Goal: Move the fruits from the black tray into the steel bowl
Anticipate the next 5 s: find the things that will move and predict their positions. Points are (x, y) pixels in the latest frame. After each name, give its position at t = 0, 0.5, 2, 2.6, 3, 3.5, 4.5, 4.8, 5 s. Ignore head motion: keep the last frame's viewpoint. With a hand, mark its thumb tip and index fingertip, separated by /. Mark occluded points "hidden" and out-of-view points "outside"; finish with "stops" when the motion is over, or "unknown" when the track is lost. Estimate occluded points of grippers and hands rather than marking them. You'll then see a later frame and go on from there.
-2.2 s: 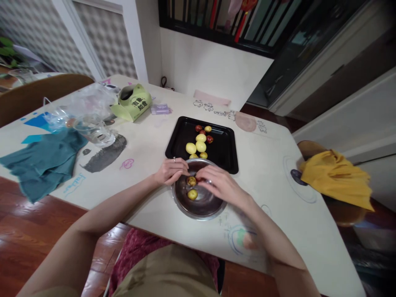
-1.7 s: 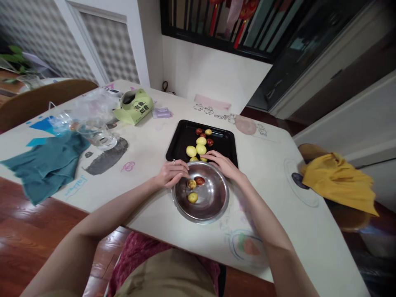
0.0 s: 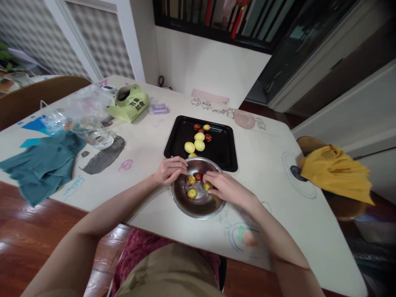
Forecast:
small yellow jujube: (192, 155) (192, 155) (190, 151) (203, 186) (200, 189) stops
left hand: (180, 171)/(190, 176) (179, 163)/(190, 164) (195, 160)/(193, 149) (204, 193)/(203, 181) (196, 175)/(199, 174) (195, 174)/(198, 175) (187, 135)/(196, 130) (193, 131)/(202, 127) (192, 131)/(198, 130)
right hand: (209, 190)/(205, 187) (209, 181)/(208, 180) (216, 191)/(209, 187) (204, 189)/(198, 179) (199, 192)/(196, 186) (200, 192)/(196, 186) (214, 184)/(209, 186) stops

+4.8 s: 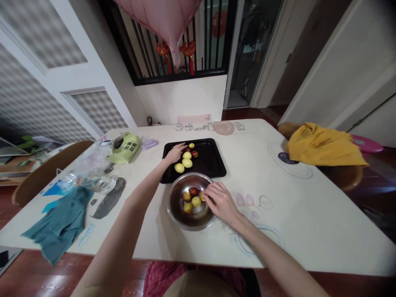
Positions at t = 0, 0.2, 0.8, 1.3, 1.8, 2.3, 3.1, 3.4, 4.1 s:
red-brown mottled jujube: (183, 149) (183, 149) (179, 183) (180, 204) stops
red and yellow jujube: (195, 153) (195, 153) (195, 153) (195, 153) (195, 153) (195, 153) (196, 154) (200, 162) (208, 198)
left hand: (181, 153)/(188, 148) (180, 154)/(186, 151) (183, 191)/(183, 181) (183, 204)/(183, 203) (184, 206)/(182, 202) (186, 191)/(186, 194) (182, 189)/(185, 193) stops
right hand: (203, 194)/(201, 198) (203, 195)/(200, 198) (202, 195)/(200, 198) (202, 195)/(200, 198) (202, 194)/(200, 198) (209, 182)/(206, 182) (196, 159)/(194, 155) (201, 167)/(197, 160) (212, 200)/(204, 198)

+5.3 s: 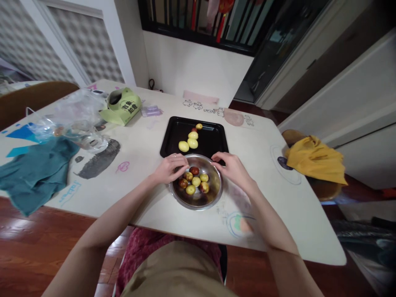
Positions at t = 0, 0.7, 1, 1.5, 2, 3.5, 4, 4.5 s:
dark red jujube: (194, 130) (194, 130) (197, 131) (202, 133) (208, 143) (197, 192) (194, 192) (194, 194)
small yellow speckled jujube: (199, 126) (199, 126) (199, 126) (201, 126) (204, 138) (207, 149) stops
right hand: (211, 164)/(210, 162) (202, 134)/(192, 126) (203, 136)/(193, 133) (205, 138)/(196, 129) (207, 147)/(199, 139) (200, 195)/(197, 196) (196, 194)/(194, 196) (213, 152)/(207, 147)

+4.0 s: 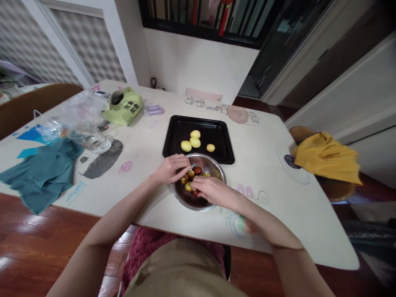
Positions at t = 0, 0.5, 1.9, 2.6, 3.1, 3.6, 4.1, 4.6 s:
large yellow fruit: (186, 146) (186, 146) (186, 146) (186, 146) (186, 146) (186, 145) (184, 142) (202, 169)
small yellow speckled jujube: (210, 148) (210, 148) (213, 178) (211, 182) stops
left hand: (190, 168)/(188, 173) (191, 169)/(190, 173) (191, 172)/(190, 176) (189, 175)/(186, 181) (180, 154)/(186, 154) (187, 149)/(190, 143) (186, 148)/(186, 142) (202, 175)/(204, 168)
right hand: (199, 194)/(196, 196) (216, 151)/(210, 146) (214, 183)/(207, 180) (215, 184)/(207, 182) (217, 179)/(213, 174) (223, 179)/(216, 176) stops

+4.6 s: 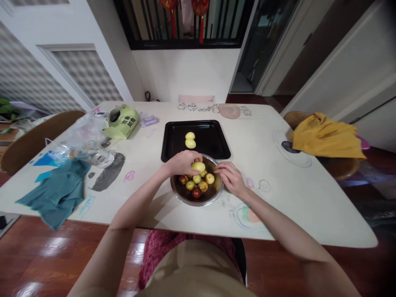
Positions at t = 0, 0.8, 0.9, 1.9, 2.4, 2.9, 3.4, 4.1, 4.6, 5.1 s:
large yellow fruit: (191, 144) (191, 144) (192, 144) (186, 144) (185, 168) (186, 171) (185, 171) (190, 179) stops
left hand: (200, 173)/(201, 166) (194, 151)/(198, 145) (191, 148)/(197, 142) (186, 150)/(192, 143) (185, 175)/(189, 167) (187, 179)/(190, 174) (187, 178)/(191, 169) (191, 187)/(196, 179) (186, 168)/(190, 164) (186, 168)/(192, 166)
right hand: (221, 174)/(213, 174) (221, 175)/(212, 173) (220, 175)/(212, 173) (220, 175)/(212, 174) (220, 174)/(212, 173) (220, 174)/(213, 174) (220, 174)/(213, 174) (221, 174)/(212, 174) (220, 159)/(212, 158) (193, 142)/(186, 135)

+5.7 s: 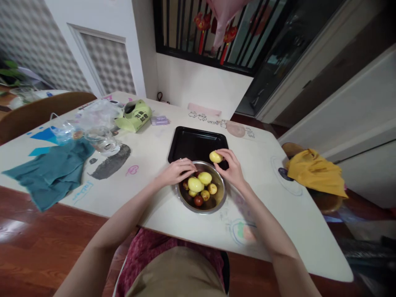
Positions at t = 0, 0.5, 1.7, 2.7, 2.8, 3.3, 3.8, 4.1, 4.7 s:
steel bowl: (200, 186) (200, 186) (200, 186) (200, 186) (200, 186) (199, 186) (210, 168) (209, 149) (211, 145)
large yellow fruit: (205, 178) (205, 178) (205, 178) (205, 178) (205, 178) (205, 178) (214, 160) (212, 143) (200, 149)
large yellow fruit: (195, 184) (195, 184) (195, 184) (195, 184) (195, 184) (195, 184) (204, 166) (197, 152) (199, 140)
large yellow fruit: (215, 157) (210, 188) (208, 189) (208, 189) (208, 189) (208, 189) (220, 173) (208, 158) (204, 155)
small yellow-green jujube: (192, 193) (192, 193) (192, 193) (192, 193) (192, 193) (192, 193) (202, 174) hidden hidden
red-brown mottled jujube: (186, 186) (186, 186) (186, 186) (186, 186) (186, 186) (186, 186) (195, 167) hidden hidden
red and yellow jujube: (205, 195) (205, 195) (205, 195) (205, 195) (205, 195) (205, 195) (214, 179) hidden hidden
dark red jujube: (198, 200) (198, 200) (198, 200) (198, 200) (198, 200) (198, 200) (207, 183) hidden hidden
left hand: (194, 172)/(198, 174) (193, 172)/(197, 173) (191, 171)/(196, 171) (191, 168)/(194, 169) (191, 169)/(194, 170) (191, 168)/(194, 169) (185, 161)/(193, 153) (187, 163)/(191, 148) (192, 171)/(197, 157)
right hand: (215, 163)/(214, 153) (212, 194)/(206, 186) (227, 176)/(222, 176) (224, 178)/(219, 176) (225, 176)/(220, 178) (214, 185)/(213, 187) (226, 169)/(225, 172) (221, 149)/(219, 152) (224, 143)/(223, 143)

